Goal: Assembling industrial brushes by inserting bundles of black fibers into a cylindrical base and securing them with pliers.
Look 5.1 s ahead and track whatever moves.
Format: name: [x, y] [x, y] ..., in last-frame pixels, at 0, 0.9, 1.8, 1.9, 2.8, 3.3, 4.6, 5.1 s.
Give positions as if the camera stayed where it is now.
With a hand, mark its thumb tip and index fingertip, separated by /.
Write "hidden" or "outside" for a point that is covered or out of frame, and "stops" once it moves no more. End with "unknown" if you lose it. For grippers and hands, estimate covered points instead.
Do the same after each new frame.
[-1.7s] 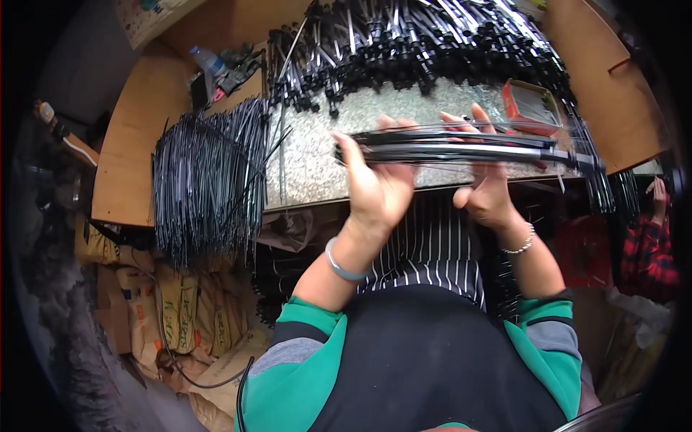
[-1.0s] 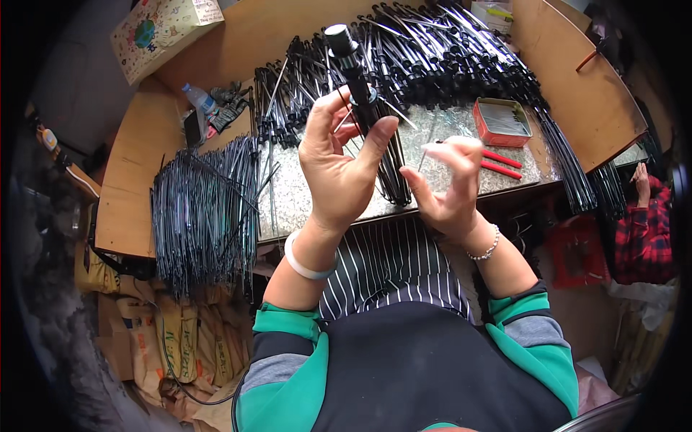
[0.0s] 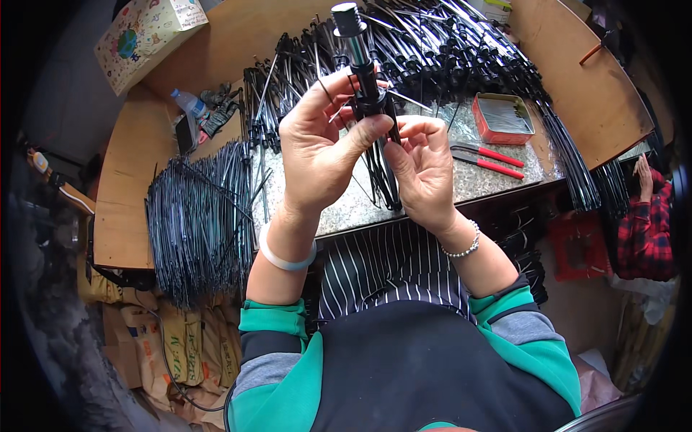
black umbrella frame with shaft and ribs: [373, 117] [366, 135] [367, 131] [369, 125] [387, 139] [389, 135] [391, 132] [366, 144]
left hand: [387, 122]/[371, 78] [368, 145]/[346, 115] [384, 128]/[351, 108] [395, 129]/[358, 101] [395, 161]/[393, 109] [402, 147]/[401, 98] [393, 130]/[389, 79] [395, 140]/[371, 89]
right hand: [387, 147]/[400, 125] [396, 173]/[397, 144] [382, 166]/[389, 132] [384, 163]/[391, 130] [413, 174]/[394, 153] [400, 176]/[403, 153] [391, 174]/[395, 160] [390, 192]/[421, 159]

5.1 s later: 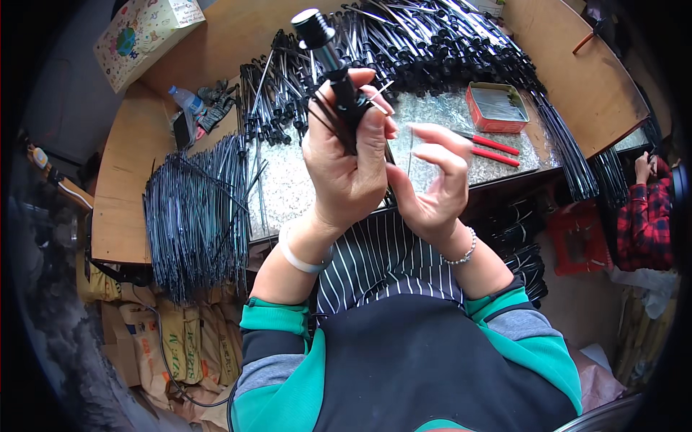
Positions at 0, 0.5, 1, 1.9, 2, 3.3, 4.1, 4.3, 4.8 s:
black umbrella frame with shaft and ribs: [355, 121] [358, 178] [347, 207] [341, 214] [338, 206] [339, 215] [345, 212] [348, 211] [315, 197]
red-handled pliers: [479, 146] [479, 146] [479, 146] [471, 140] [466, 142] [414, 242] [408, 224] [410, 221] [432, 170]
left hand: [383, 115]/[359, 69] [386, 180]/[340, 117] [392, 193]/[400, 186] [369, 196]/[375, 174] [363, 189]/[368, 169] [367, 200]/[373, 172] [370, 198]/[380, 178] [370, 195]/[380, 177] [355, 192]/[359, 152]
right hand: [383, 174]/[412, 140] [387, 243]/[381, 206] [389, 260]/[393, 197] [488, 150]/[496, 140] [482, 166]/[487, 156] [450, 291]/[435, 265] [433, 249]/[412, 208] [443, 244]/[420, 210] [452, 192]/[456, 169]

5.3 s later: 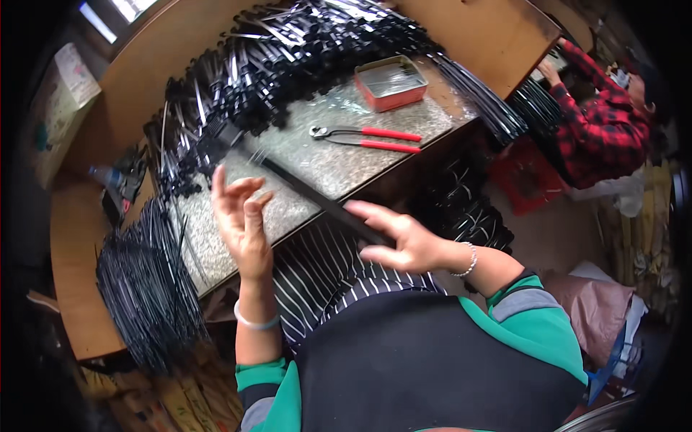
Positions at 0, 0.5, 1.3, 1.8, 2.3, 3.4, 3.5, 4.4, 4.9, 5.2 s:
black umbrella frame with shaft and ribs: [308, 192] [477, 88] hidden hidden hidden hidden hidden hidden hidden hidden
set of thin black umbrella ribs: hidden hidden [168, 246] [228, 241] [290, 142] [245, 188] [242, 192] [244, 161] [229, 186] [235, 179]
left hand: [246, 198]/[226, 170] [318, 223]/[309, 200] [184, 249]/[194, 253] [272, 250]/[279, 256] [171, 252]/[171, 250] [177, 255]/[174, 261] [170, 255]/[168, 261] [197, 245]/[200, 245] [149, 252]/[146, 254] [128, 275]/[124, 276]
right hand: [370, 245]/[361, 192] [489, 111]/[484, 91] [278, 237]/[270, 224] [245, 236]/[241, 236] [300, 192]/[284, 200] [264, 233]/[255, 237] [260, 237]/[252, 240] [272, 199]/[259, 196] [274, 219]/[257, 226] unknown

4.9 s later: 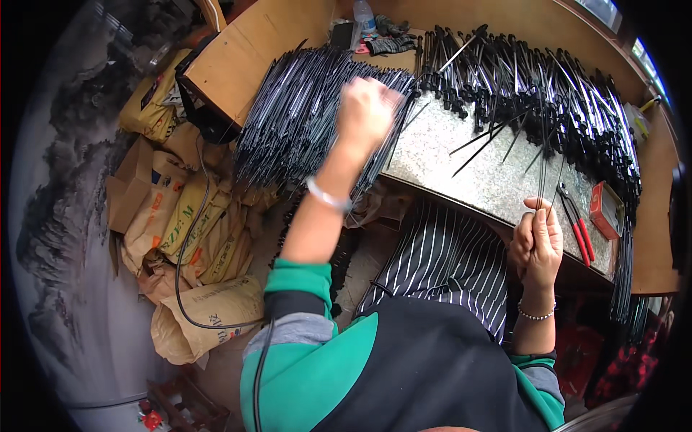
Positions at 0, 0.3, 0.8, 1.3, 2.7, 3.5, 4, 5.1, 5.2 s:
set of thin black umbrella ribs: [543, 162] [549, 164] [559, 167] [567, 172] [584, 179] [570, 181] [586, 182] [589, 178] [577, 176]
handful of thin black umbrella ribs: hidden hidden [349, 70] [348, 70] [519, 54] [528, 134] [503, 138] [479, 137] [506, 145]
left hand: [394, 101]/[384, 98] [314, 89]/[305, 85] [334, 86]/[322, 87] [355, 94]/[349, 95] [504, 104]/[506, 119] [510, 174]/[515, 174] [488, 166]/[491, 165] [482, 176]/[483, 163] [505, 180]/[512, 168]

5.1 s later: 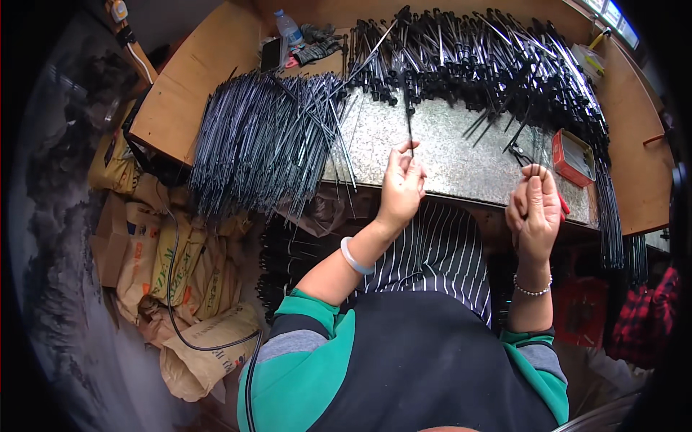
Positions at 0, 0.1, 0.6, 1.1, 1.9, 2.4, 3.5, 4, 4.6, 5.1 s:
set of thin black umbrella ribs: [535, 130] [521, 131] [513, 144] [518, 137] [513, 122] [548, 152] [500, 172] [499, 168] [497, 173] [492, 176]
handful of thin black umbrella ribs: [409, 119] [434, 120] [467, 150] hidden hidden hidden hidden hidden hidden hidden
left hand: [419, 158]/[421, 144] [439, 156]/[447, 141] [476, 169]/[478, 162] [400, 124]/[387, 118] [487, 202]/[480, 190] [554, 138]/[534, 40] [492, 174]/[510, 166] [501, 194]/[512, 178] [496, 180]/[524, 186] [475, 186]/[471, 164]
right hand: [534, 177]/[521, 172] [517, 177]/[506, 172] [505, 187]/[494, 185] [518, 182]/[506, 179] [513, 163]/[501, 156] [556, 213]/[534, 191] [511, 196]/[512, 189] [487, 178]/[486, 168] [501, 179]/[501, 170] [490, 175]/[489, 165]

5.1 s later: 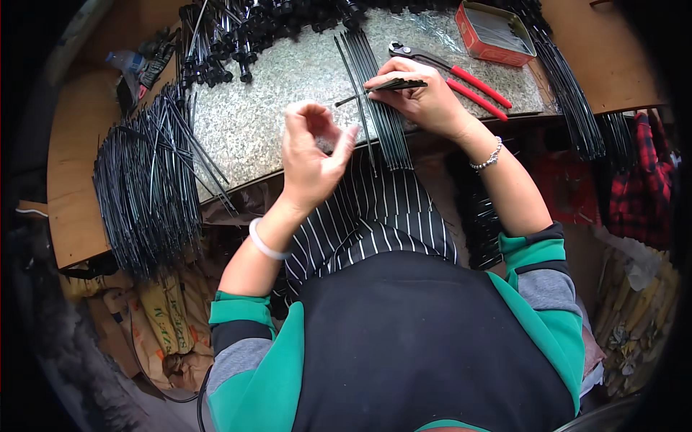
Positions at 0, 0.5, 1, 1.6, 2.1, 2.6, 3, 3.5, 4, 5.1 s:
set of thin black umbrella ribs: [378, 99] [381, 97] [376, 96] [377, 96] [377, 96] [377, 96] [377, 96] [377, 96] [382, 83] [379, 95]
single hinged black umbrella rib: [356, 99] [329, 95] [291, 113] [244, 162] [258, 235] [275, 270] [308, 322] [491, 275] [445, 89] hidden
left hand: [354, 128]/[333, 105] [328, 125]/[317, 100] [294, 116]/[299, 106] [276, 191]/[271, 183] [240, 239]/[235, 227] [269, 275]/[267, 269] [292, 302]/[290, 299] [421, 258]/[433, 223] [401, 89]/[424, 79] [380, 110]/[424, 97]
right hand: [376, 98]/[369, 87] [394, 109]/[389, 75] [436, 108]/[448, 65] [328, 200]/[333, 166] [306, 218]/[295, 212] [298, 258]/[285, 254] [347, 335]/[328, 326] [557, 309]/[540, 277] [482, 142]/[474, 125] [472, 42]/[470, 30]

